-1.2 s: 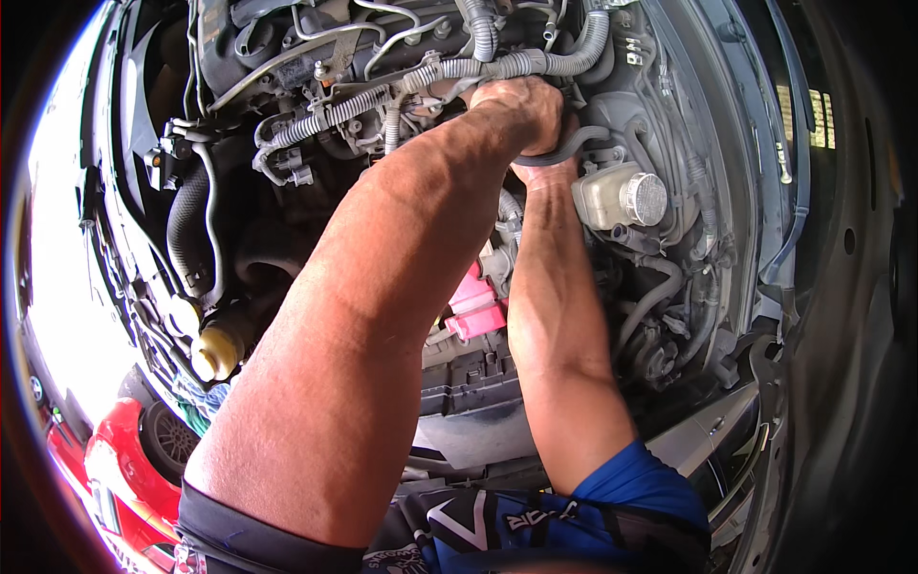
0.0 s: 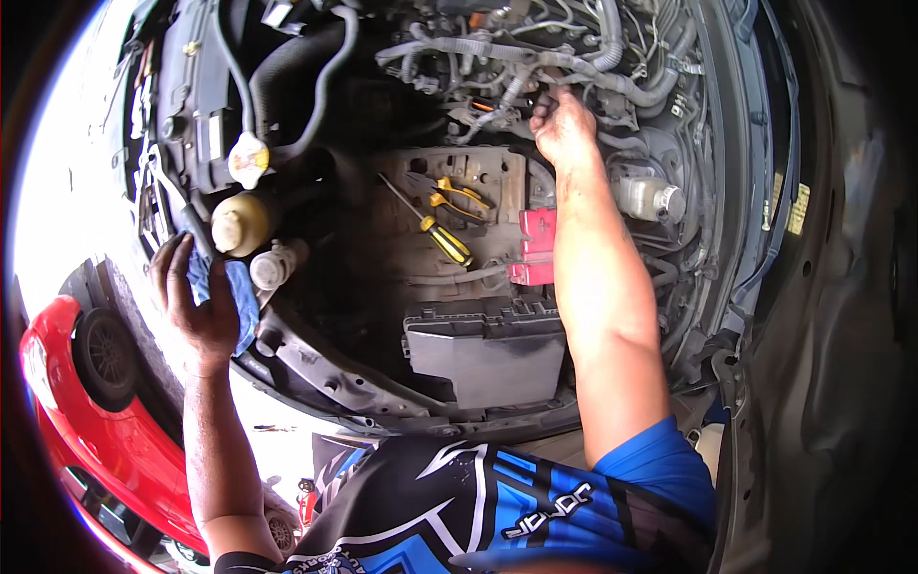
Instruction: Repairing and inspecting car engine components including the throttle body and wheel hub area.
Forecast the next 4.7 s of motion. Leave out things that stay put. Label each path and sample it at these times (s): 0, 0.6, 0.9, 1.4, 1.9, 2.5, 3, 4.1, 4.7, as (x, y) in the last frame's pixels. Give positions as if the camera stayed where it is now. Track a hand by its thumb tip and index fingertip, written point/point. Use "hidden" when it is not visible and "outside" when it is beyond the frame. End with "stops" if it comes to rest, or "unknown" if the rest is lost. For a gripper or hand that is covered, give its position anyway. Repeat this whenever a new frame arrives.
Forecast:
left hand: (213, 261)/(192, 233) (209, 280)/(167, 264) (214, 284)/(172, 263) (217, 286)/(175, 263) (217, 285)/(178, 262) (218, 283)/(183, 262) (210, 283)/(181, 264) (571, 103)/(556, 106) (573, 100)/(557, 106)
right hand: (566, 87)/(553, 90) (585, 77)/(574, 70) (587, 80)/(573, 75) (589, 74)/(580, 71) (591, 74)/(577, 68) (587, 70)/(573, 66) (588, 85)/(567, 84) (588, 93)/(571, 88) (583, 100)/(565, 91)

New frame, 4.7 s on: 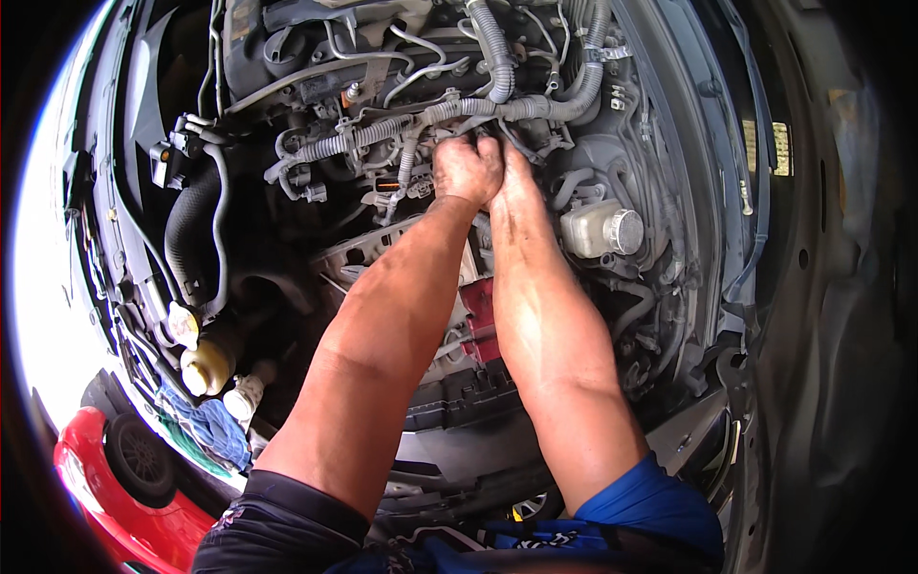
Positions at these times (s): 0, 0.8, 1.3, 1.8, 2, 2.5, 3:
blue and green rag: (208, 429) (208, 429) (208, 429) (193, 423) (205, 503) (273, 564) outside
left hand: (491, 137)/(479, 147) (230, 425)/(211, 404) (246, 434)/(210, 409) (225, 432)/(217, 416) (226, 498)/(216, 480) (279, 569)/(240, 541) outside
right hand: (508, 128)/(487, 125) (456, 194)/(466, 193) (288, 429)/(283, 400) (277, 453)/(282, 434) (259, 450)/(266, 449) (297, 462)/(271, 425) (360, 501)/(358, 481)

